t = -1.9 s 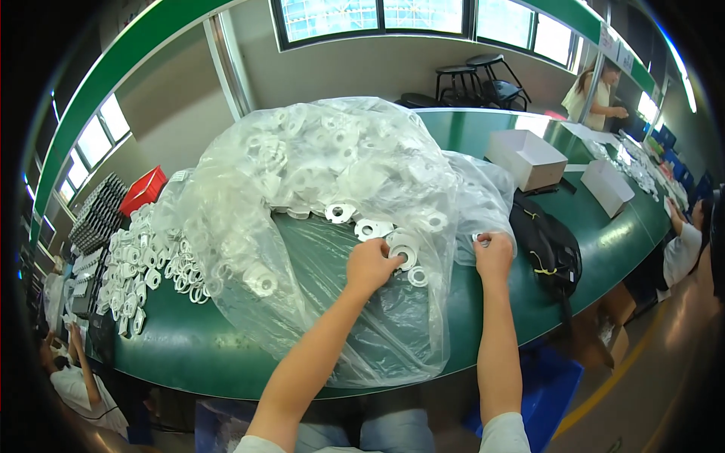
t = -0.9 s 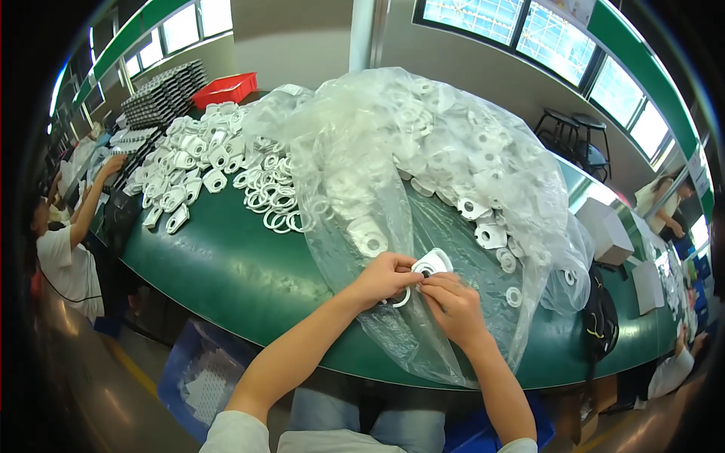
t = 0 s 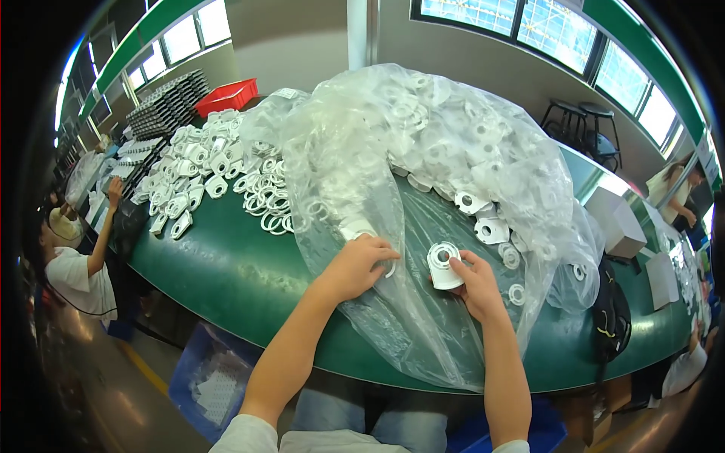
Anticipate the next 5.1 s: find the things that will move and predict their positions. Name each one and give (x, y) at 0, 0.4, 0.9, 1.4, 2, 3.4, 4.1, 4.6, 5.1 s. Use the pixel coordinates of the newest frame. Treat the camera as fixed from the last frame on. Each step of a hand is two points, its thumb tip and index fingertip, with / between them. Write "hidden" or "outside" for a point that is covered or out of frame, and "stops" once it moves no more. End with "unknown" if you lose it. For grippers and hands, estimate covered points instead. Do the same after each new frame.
white plastic housing with hole: (444, 266) (447, 263) (432, 262) (426, 266) (428, 269) (427, 274) (432, 277) (432, 273) (350, 252)
thin white plastic ring: (385, 266) (385, 253) (407, 249) (406, 254) (417, 253) (424, 259) (424, 267) (424, 263) (344, 244)
round white plastic insert: (443, 255) (442, 251) (429, 251) (426, 255) (428, 257) (425, 264) (426, 268) (424, 265) (346, 245)
left hand: (384, 269)/(397, 255) (381, 245)/(384, 236) (406, 249)/(408, 249) (411, 252)/(410, 250) (413, 257)/(410, 250) (416, 262)/(422, 246) (422, 266)/(424, 255) (417, 277)/(425, 249) (334, 258)/(335, 231)
right hand: (453, 259)/(446, 256) (453, 265)/(444, 252) (436, 277)/(429, 253) (431, 278)/(424, 257) (432, 271)/(425, 259) (436, 259)/(421, 268) (440, 258)/(423, 270) (430, 278)/(425, 263) (442, 266)/(435, 254)

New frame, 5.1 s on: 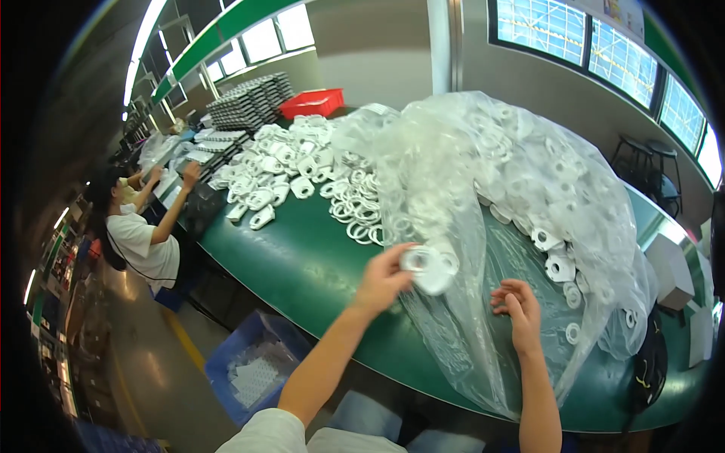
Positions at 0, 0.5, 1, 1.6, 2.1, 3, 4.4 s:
white plastic housing with hole: (431, 270) (277, 199) stops
white plastic housing with hole: (560, 267) (560, 267) (563, 269) (548, 278) (486, 295) (491, 294) (498, 281)
round white plastic insert: hidden hidden hidden (619, 319) (505, 276) (485, 288) (489, 272)
thin white plastic ring: hidden hidden hidden hidden hidden (452, 268) (472, 274)
left hand: (406, 273)/(411, 247) (325, 228)/(318, 208) (534, 278)/(549, 271) (516, 284)/(528, 274) (472, 270)/(478, 271) (460, 268)/(464, 256) (476, 270)/(475, 269)
right hand: (506, 293)/(500, 281) (502, 289)/(493, 291) (619, 333)/(621, 322) (614, 323)/(619, 320) (514, 269)/(508, 272) (493, 288)/(485, 285) (496, 279)/(488, 270)

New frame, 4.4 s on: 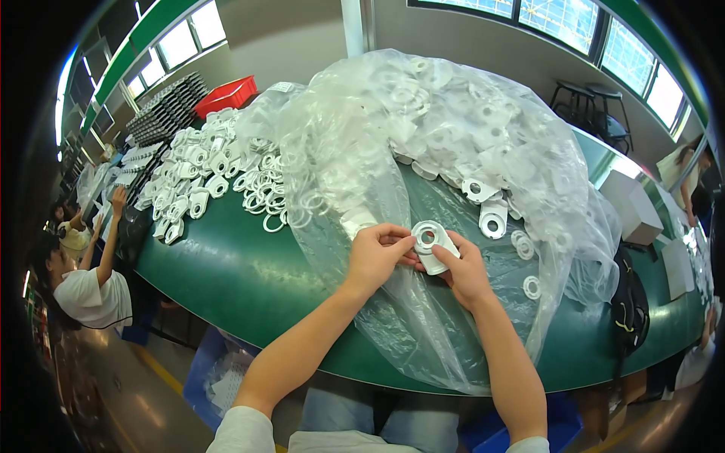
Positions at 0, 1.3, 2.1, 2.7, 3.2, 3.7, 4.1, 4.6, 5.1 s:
white plastic housing with hole: (434, 247) (428, 250) (428, 250) (425, 261) (423, 272) (423, 267) (423, 268) (429, 254) (427, 257)
round white plastic insert: (427, 237) (421, 240) (420, 239) (420, 248) (417, 262) (417, 257) (420, 258) (424, 244) (422, 245)
thin white plastic ring: (408, 242) (408, 236) (402, 240) (417, 243) (416, 258) (416, 254) (419, 255) (424, 243) (422, 244)
left hand: (411, 237)/(411, 236) (406, 237)/(410, 233) (404, 238)/(407, 233) (411, 244)/(417, 233) (410, 248)/(414, 243) (410, 245)/(415, 242) (416, 253)/(418, 245) (409, 245)/(416, 230) (414, 256)/(421, 234)
right hand: (436, 243)/(426, 235) (428, 255)/(422, 236) (427, 253)/(418, 242) (427, 245)/(416, 251) (426, 249)/(419, 266) (428, 251)/(420, 260) (429, 254)/(427, 261) (434, 254)/(423, 242) (433, 256)/(424, 247)

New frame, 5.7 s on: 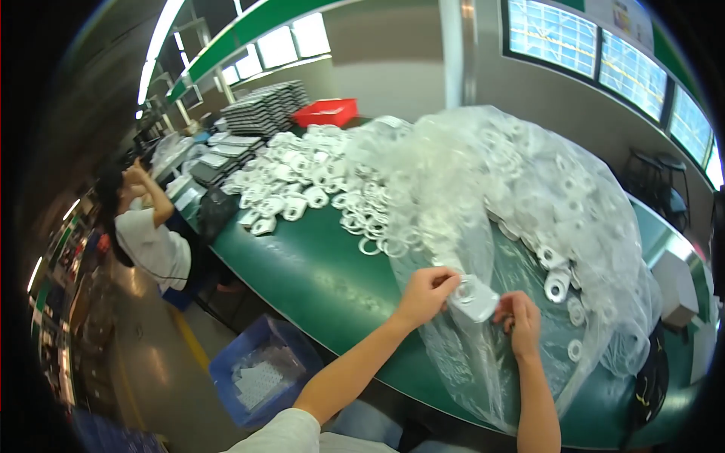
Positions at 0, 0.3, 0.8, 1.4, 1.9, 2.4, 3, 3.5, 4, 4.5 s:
white plastic housing with hole: (473, 298) (309, 254) (280, 228) stops
white plastic housing with hole: (557, 285) (557, 285) (557, 285) (557, 285) (557, 285) (557, 285) (524, 306) (503, 303) (501, 325) (497, 320)
round white plastic insert: (463, 289) (301, 253) hidden hidden hidden hidden hidden hidden hidden hidden
thin white plastic ring: (463, 289) (301, 253) hidden hidden hidden hidden hidden hidden hidden hidden
round white plastic insert: hidden hidden hidden hidden hidden hidden (563, 315) (533, 295) (505, 317) (502, 314)
thin white plastic ring: hidden hidden hidden hidden hidden hidden hidden (478, 308) (481, 324) hidden
left hand: (452, 280)/(456, 283) (296, 250)/(301, 255) (374, 239)/(374, 232) (367, 190)/(371, 192) (368, 210)/(358, 212) (519, 294)/(527, 285) (520, 294)/(518, 295) (493, 284)/(497, 292) (503, 302)/(507, 299) (498, 301)/(499, 297)
right hand: (515, 297)/(502, 306) (512, 294)/(499, 304) (620, 332)/(612, 335) (615, 342)/(622, 332) (621, 331)/(627, 328) (627, 327)/(629, 327) (577, 314)/(572, 311) (542, 295)/(537, 292) (504, 307)/(496, 301) (525, 302)/(497, 301)

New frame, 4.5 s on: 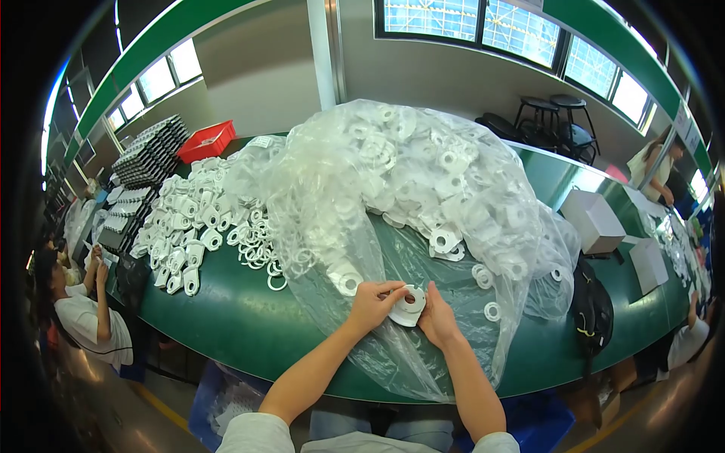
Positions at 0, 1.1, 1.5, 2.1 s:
round white plastic insert: (411, 299) (410, 287) (422, 291) (421, 289)
thin white plastic ring: hidden hidden (372, 285) (387, 285)
left hand: (402, 289)/(403, 285) (408, 298)/(410, 291) (372, 273)/(377, 263) (379, 279)/(379, 274)
right hand: (430, 282)/(403, 288) (413, 292)/(402, 277) (432, 282)/(416, 280) (417, 301)/(419, 273)

